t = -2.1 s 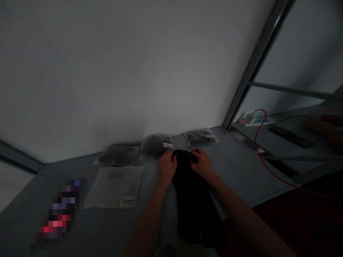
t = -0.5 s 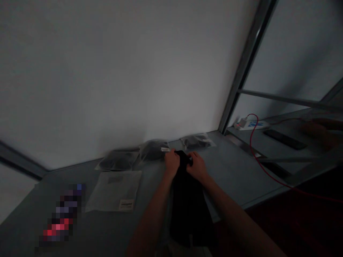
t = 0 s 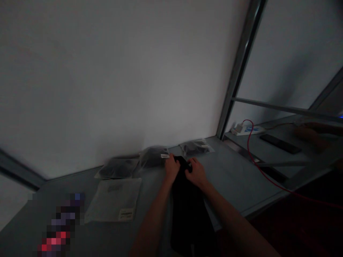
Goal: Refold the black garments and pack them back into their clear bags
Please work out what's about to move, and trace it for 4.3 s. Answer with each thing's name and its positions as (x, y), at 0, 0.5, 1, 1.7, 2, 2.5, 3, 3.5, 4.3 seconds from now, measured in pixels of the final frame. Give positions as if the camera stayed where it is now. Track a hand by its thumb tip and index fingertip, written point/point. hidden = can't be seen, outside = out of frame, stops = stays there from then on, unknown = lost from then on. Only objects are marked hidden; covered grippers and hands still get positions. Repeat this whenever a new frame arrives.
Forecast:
black garment: (190, 206) (190, 207) (190, 208) (190, 213) (191, 216) (191, 226) (194, 229) (185, 196) (187, 194)
left hand: (176, 160)/(175, 156) (176, 170)/(181, 161) (178, 178)/(171, 170) (172, 184)/(179, 177) (171, 189)/(177, 186) (170, 229)/(187, 209) (178, 251)/(187, 214) (181, 191)/(180, 195) (181, 187)/(181, 185)
right hand: (188, 170)/(187, 165) (189, 168)/(188, 168) (185, 173)/(186, 163) (193, 179)/(187, 177) (197, 187)/(187, 188) (211, 229)/(185, 203) (214, 234)/(191, 214) (187, 186)/(190, 187) (193, 182)/(190, 174)

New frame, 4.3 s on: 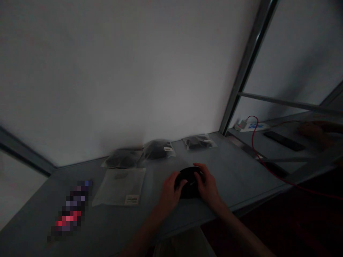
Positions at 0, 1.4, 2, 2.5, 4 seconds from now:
black garment: (189, 183) (188, 188) (188, 186) (187, 190) (172, 167)
clear plastic bag with label: (121, 186) (121, 186) (121, 186) (121, 186) (122, 194)
left hand: (184, 177)/(183, 176) (187, 179)/(188, 180) (185, 172)/(186, 173) (182, 171)/(179, 173) (131, 174)/(126, 180)
right hand: (195, 173)/(193, 166) (192, 176)/(189, 177) (194, 177)/(188, 172) (187, 175)/(186, 177) (172, 160)/(170, 161)

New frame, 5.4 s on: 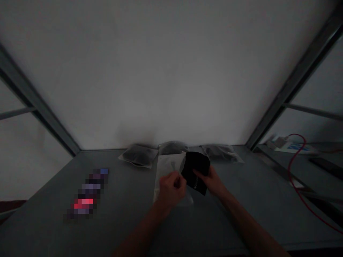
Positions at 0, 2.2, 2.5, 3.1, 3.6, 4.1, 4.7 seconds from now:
black garment: (196, 171) (189, 177) (191, 179) (192, 178) (183, 177) (173, 166) (189, 185)
clear plastic bag with label: (171, 176) (192, 181) (195, 184) (194, 182) (186, 177) (175, 166) (189, 183)
left hand: (180, 177)/(179, 186) (192, 176)/(182, 166) (196, 181)/(185, 168) (191, 181)/(187, 168) (185, 172)/(182, 167) (177, 164)/(171, 158) (172, 158)/(170, 162)
right hand: (193, 168)/(196, 160) (192, 169)/(188, 167) (193, 176)/(193, 174) (196, 167)/(194, 170) (198, 165)/(197, 171) (193, 165)/(190, 171) (203, 160)/(203, 166)

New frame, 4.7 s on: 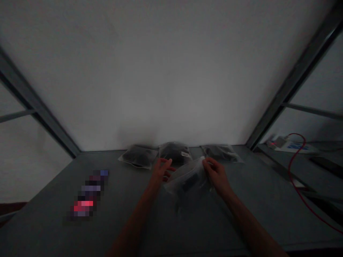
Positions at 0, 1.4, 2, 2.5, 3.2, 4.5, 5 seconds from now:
black garment: (189, 186) (208, 198) (197, 186) (189, 191) (200, 202) (231, 178) (231, 175)
clear plastic bag with label: (189, 184) (207, 197) (198, 185) (190, 189) (202, 201) (233, 179) (233, 177)
clear plastic bag with label: (138, 157) (138, 157) (138, 157) (138, 157) (138, 157) (139, 155) (163, 176)
black garment: (138, 157) (138, 157) (138, 157) (138, 157) (138, 157) (139, 155) (162, 175)
left hand: (171, 159)/(169, 163) (189, 191)/(185, 198) (176, 169)/(174, 176) (170, 165)/(172, 169) (179, 173)/(179, 171) (135, 160)/(136, 167) (159, 165)/(152, 173)
right hand: (202, 160)/(203, 166) (207, 165)/(206, 169) (209, 164)/(207, 167) (196, 170)/(197, 172) (195, 179)/(199, 185) (239, 164)/(246, 161) (188, 171)/(188, 168)

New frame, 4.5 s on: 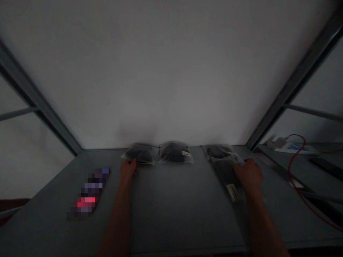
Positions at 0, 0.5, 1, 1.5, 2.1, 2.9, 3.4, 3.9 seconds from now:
clear plastic bag with label: (140, 153) (165, 175) (190, 209) (191, 212) (191, 206) (198, 189) (196, 189) (199, 196)
black garment: (140, 153) (164, 173) (190, 209) (192, 212) (191, 204) (198, 189) (196, 189) (199, 195)
left hand: (136, 158)/(137, 165) (160, 163)/(153, 171) (190, 190)/(179, 193) (190, 175)/(187, 183) (190, 178)/(184, 185) (187, 185)/(178, 190) (185, 181)/(180, 188) (187, 181)/(183, 189)
right hand: (239, 164)/(246, 161) (189, 170)/(189, 167) (190, 171)/(184, 173) (189, 177)/(186, 180) (191, 170)/(194, 177) (202, 160)/(204, 167) (203, 160)/(204, 162) (192, 176)/(190, 179)

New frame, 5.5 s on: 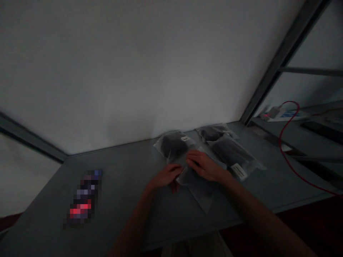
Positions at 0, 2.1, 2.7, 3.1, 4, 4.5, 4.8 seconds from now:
clear plastic bag with label: (202, 183) (177, 174) (184, 172) (181, 169) (133, 163) (130, 165) (130, 165)
black garment: (202, 182) (180, 175) (184, 169) (182, 167) (185, 165) (187, 164) (183, 165)
left hand: (186, 170)/(184, 175) (184, 172)/(182, 184) (165, 155)/(165, 161) (164, 154)/(171, 166) (122, 155)/(119, 157) (173, 155)/(171, 154) (176, 156)/(174, 157)

